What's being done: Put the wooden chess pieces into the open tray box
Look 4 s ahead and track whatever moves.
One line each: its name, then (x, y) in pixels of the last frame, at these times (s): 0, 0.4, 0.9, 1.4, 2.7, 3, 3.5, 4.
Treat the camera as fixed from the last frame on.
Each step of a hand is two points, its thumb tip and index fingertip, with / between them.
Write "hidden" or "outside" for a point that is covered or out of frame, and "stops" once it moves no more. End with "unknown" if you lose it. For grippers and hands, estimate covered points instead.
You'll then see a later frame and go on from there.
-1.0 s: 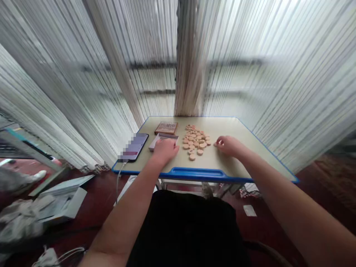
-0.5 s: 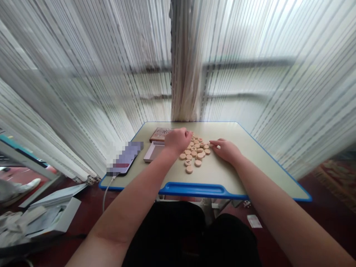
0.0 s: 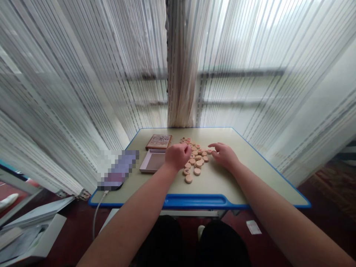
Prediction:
left hand: (189, 145)/(186, 152) (187, 144)/(183, 151) (189, 151)/(189, 154) (181, 154)/(188, 153) (186, 156)/(189, 158) stops
right hand: (211, 150)/(207, 146) (204, 149)/(200, 147) (202, 153)/(198, 154) (203, 154)/(201, 155) (196, 159)/(193, 156) (196, 158)/(194, 156) (198, 158)/(197, 159) (196, 162)/(197, 162)

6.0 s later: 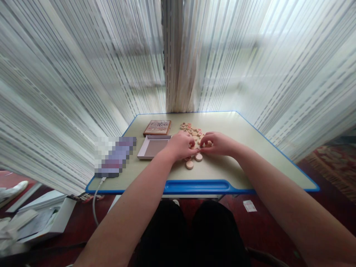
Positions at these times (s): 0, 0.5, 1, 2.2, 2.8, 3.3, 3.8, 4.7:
left hand: (199, 151)/(192, 149) (195, 148)/(193, 147) (196, 148)/(193, 147) (196, 146)/(193, 148) (197, 142)/(194, 145) (196, 142)/(194, 147) (195, 140)/(192, 144) (200, 146)/(192, 147)
right hand: (201, 150)/(201, 148) (200, 149)/(200, 147) (204, 145)/(201, 146) (203, 144)/(203, 147) (203, 143)/(203, 147) (204, 142)/(204, 146) (203, 141)/(204, 145) (203, 140)/(200, 141)

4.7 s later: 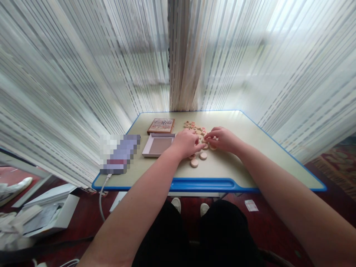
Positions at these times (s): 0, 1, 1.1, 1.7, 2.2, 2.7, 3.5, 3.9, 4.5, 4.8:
left hand: (205, 144)/(196, 145) (200, 140)/(195, 143) (199, 140)/(195, 142) (198, 141)/(196, 142) (202, 140)/(199, 140) (199, 141)/(197, 142) (198, 140)/(197, 140) (199, 138)/(197, 140) stops
right hand: (208, 138)/(204, 139) (207, 139)/(203, 139) (207, 140)/(203, 139) (211, 137)/(206, 139) (207, 138)/(205, 138) (207, 138)/(205, 137) (208, 138)/(205, 136) (207, 139)/(205, 135) (216, 135)/(216, 135) (214, 137)/(214, 136)

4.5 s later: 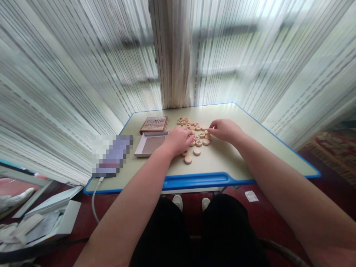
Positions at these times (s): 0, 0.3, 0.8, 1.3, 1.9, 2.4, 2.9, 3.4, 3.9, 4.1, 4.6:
left hand: (194, 135)/(192, 137) (194, 135)/(193, 137) (194, 136)/(192, 138) (196, 138)/(192, 139) (189, 135)/(190, 138) (201, 133)/(203, 135) (203, 133)/(204, 134) (201, 132)/(203, 131) (197, 131)/(200, 131) stops
right hand: (210, 129)/(210, 130) (208, 132)/(209, 131) (205, 133)/(204, 131) (206, 131)/(202, 131) (207, 124)/(204, 117) (211, 131)/(205, 132) (209, 127)/(202, 127) (206, 128)/(202, 128) (206, 129)/(204, 129) (207, 129)/(204, 127) (208, 128)/(207, 127)

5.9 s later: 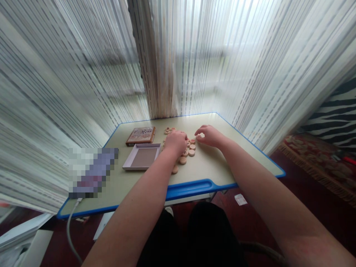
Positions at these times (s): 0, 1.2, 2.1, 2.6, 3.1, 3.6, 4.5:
left hand: (184, 139)/(186, 140) (183, 139)/(184, 139) (183, 138)/(188, 132) (185, 140)/(187, 139) (184, 139)/(186, 137) (184, 140)/(188, 139) (176, 136)/(181, 135)
right hand: (198, 137)/(195, 136) (193, 147)/(193, 145) (194, 148)/(192, 145) (194, 148)/(196, 147) (192, 152)/(189, 146) (193, 149)/(195, 152) (184, 162)/(181, 159)

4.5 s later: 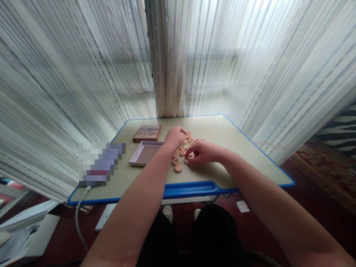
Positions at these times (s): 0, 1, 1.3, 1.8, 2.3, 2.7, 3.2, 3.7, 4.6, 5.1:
open pale tray box: (146, 154) (146, 154) (146, 154) (146, 154) (138, 158) (135, 156) (134, 155) (136, 155) (139, 152) (152, 158)
left hand: (181, 136)/(186, 135) (183, 131)/(186, 132) (184, 131)/(187, 132) (174, 133)/(177, 133) (160, 149)/(167, 139) (162, 145)/(167, 145) (162, 145)/(167, 145) (160, 142)/(166, 139) (163, 146)/(165, 139) (161, 142)/(164, 143)
right hand: (188, 162)/(185, 159) (189, 153)/(185, 152) (187, 157)/(185, 154) (185, 162)/(182, 159) (183, 165)/(178, 162) (180, 167)/(179, 165) (177, 162)/(181, 166) (179, 151)/(177, 151) (186, 140)/(185, 141) (197, 128)/(196, 132)

